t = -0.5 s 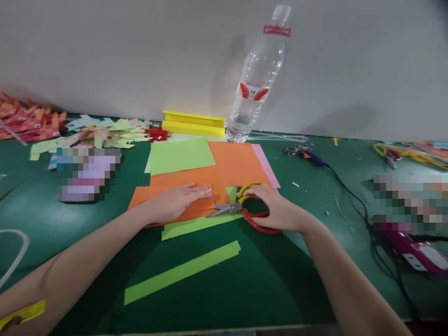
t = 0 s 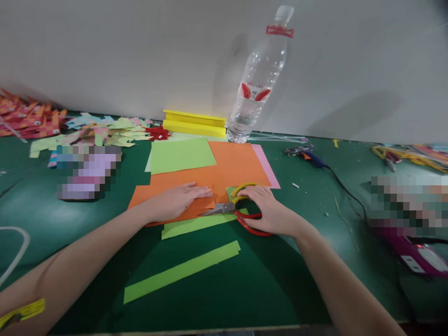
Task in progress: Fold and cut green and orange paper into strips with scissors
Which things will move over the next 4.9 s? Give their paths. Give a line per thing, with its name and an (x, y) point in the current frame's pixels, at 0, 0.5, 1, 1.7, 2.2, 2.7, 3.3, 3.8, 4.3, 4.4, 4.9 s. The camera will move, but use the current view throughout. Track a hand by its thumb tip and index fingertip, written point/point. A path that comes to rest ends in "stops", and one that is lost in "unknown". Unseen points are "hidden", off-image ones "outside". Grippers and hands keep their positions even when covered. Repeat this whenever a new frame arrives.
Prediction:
scissors with red and yellow handles: (235, 208) (243, 209) (259, 196) (251, 203) (239, 211) (239, 212) (234, 214) (238, 211) (236, 210) (234, 211) (231, 212)
folded orange paper: (181, 202) (187, 197) (188, 200) (187, 201) (189, 204) (189, 205) (189, 205) stops
left hand: (189, 199)/(210, 195) (196, 198)/(213, 189) (191, 191)/(200, 180) (196, 193)/(203, 184) (199, 197)/(215, 196) (195, 195)/(213, 193) (195, 195)/(213, 194) (196, 199)/(207, 200) (201, 202)/(214, 199) (199, 202)/(214, 199) (197, 202)/(215, 200)
right hand: (245, 219)/(238, 200) (254, 219)/(244, 200) (264, 208)/(260, 191) (261, 214)/(252, 196) (250, 221)/(241, 202) (248, 220)/(240, 202) (244, 224)/(235, 207) (248, 220)/(241, 203) (245, 222)/(238, 204) (244, 221)/(237, 204) (241, 222)/(234, 206)

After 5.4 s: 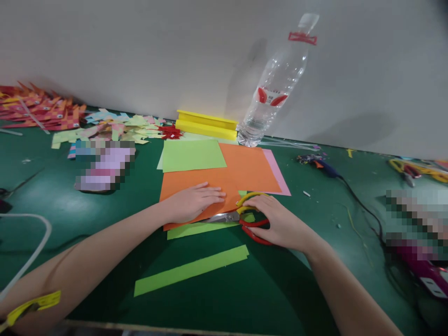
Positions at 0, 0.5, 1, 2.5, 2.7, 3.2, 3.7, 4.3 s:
scissors with red and yellow handles: (239, 217) (237, 218) (241, 216) (238, 219) (236, 218) (230, 220) (225, 221) (219, 224)
left hand: (207, 202)/(225, 202) (206, 203)/(225, 202) (207, 195)/(215, 195) (206, 200)/(223, 198) stops
right hand: (249, 228)/(241, 211) (248, 230)/(239, 212) (250, 227)/(244, 210) (248, 229)/(241, 212) (245, 229)/(239, 213) (240, 232)/(234, 214) (236, 232)/(230, 215) (230, 234)/(224, 217)

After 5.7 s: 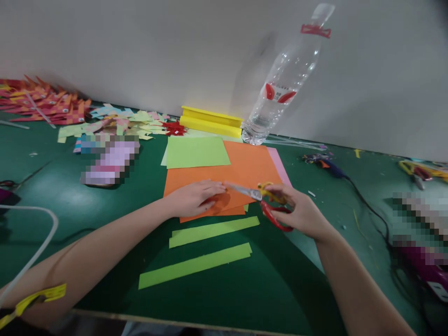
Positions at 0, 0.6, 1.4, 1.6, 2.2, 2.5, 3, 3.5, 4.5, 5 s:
scissors with red and yellow handles: (263, 197) (272, 184) stops
folded orange paper: (208, 195) (211, 192) (212, 191) (213, 191) (215, 190) (221, 186) (232, 186) (231, 191) (228, 196) (233, 200)
left hand: (214, 202)/(226, 194) (219, 213)/(226, 198) (218, 216)/(227, 198) unknown
right hand: (267, 210)/(263, 191) (271, 192)/(282, 178) (269, 196)/(259, 190) (267, 198)/(258, 192) (259, 200)/(249, 194) (265, 195)/(260, 194) (265, 192)/(266, 190) (264, 194)/(264, 191) (246, 225)/(247, 196) (253, 214)/(248, 210)

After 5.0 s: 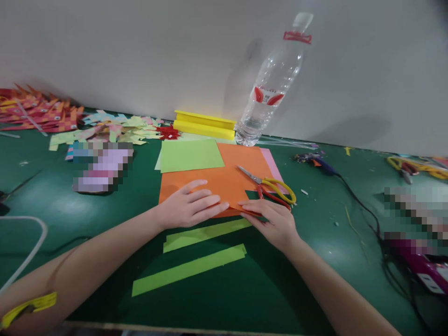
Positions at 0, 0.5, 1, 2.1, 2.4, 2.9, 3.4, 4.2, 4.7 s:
folded orange paper: (224, 202) (222, 201) (220, 196) (243, 199) (245, 259) (216, 248) (216, 241) (220, 230) (219, 218)
left hand: (211, 206)/(225, 205) (208, 200)/(219, 197) (211, 200)/(216, 198) (184, 170)/(195, 170) (196, 183)/(204, 185) (195, 178)/(204, 191) (212, 190)/(204, 200) (207, 183)/(198, 196) (197, 175)/(192, 190)
right hand: (244, 214)/(239, 210) (245, 213)/(239, 207) (248, 208)/(247, 204) (280, 182)/(273, 182) (268, 184)/(258, 181) (208, 191)/(211, 182) (213, 191)/(216, 182) (214, 191)/(214, 183) (207, 199)/(206, 196)

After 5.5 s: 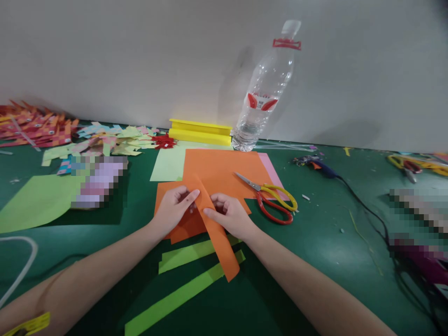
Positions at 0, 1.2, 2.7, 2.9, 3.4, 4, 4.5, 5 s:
folded orange paper: (216, 230) (215, 255) (210, 236) (210, 230) (209, 230) (208, 228) stops
left hand: (199, 190)/(190, 205) (203, 197)/(193, 209) (190, 184)/(185, 196) (187, 182)/(184, 194) (186, 183)/(184, 193) (200, 196)/(198, 197) (205, 201)/(202, 205) (188, 185)/(189, 185)
right hand: (204, 211)/(203, 207) (206, 205)/(218, 214) (201, 218)/(219, 223) (201, 217)/(216, 222) (201, 216)/(213, 223) (200, 217)/(214, 224) (200, 217)/(213, 222) (200, 216)/(209, 222)

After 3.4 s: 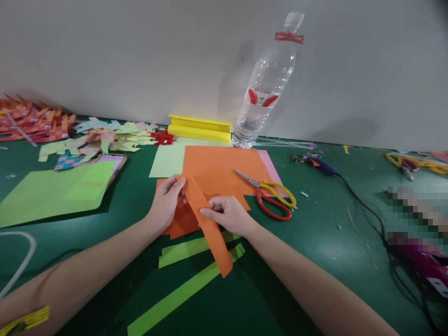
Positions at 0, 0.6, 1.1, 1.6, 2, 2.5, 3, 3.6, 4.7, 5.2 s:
folded orange paper: (209, 226) (208, 223) (208, 223) (210, 222) (210, 222) (208, 218) (209, 231) (208, 229) (193, 190) (184, 184)
left hand: (186, 179)/(184, 189) (200, 192)/(198, 193) (204, 197)/(202, 201) (188, 181)/(188, 181) (183, 177)/(184, 179) (193, 184)/(191, 198) (201, 191)/(182, 203) (202, 191)/(183, 205) (208, 200)/(207, 200) (191, 179)/(195, 184)
right hand: (201, 212)/(213, 219) (200, 213)/(214, 220) (200, 212)/(212, 218) (200, 212)/(208, 218) (200, 213)/(210, 219) (203, 206)/(208, 212) (204, 202)/(217, 212) (203, 205)/(214, 212) (202, 209)/(208, 211) (201, 209)/(207, 214)

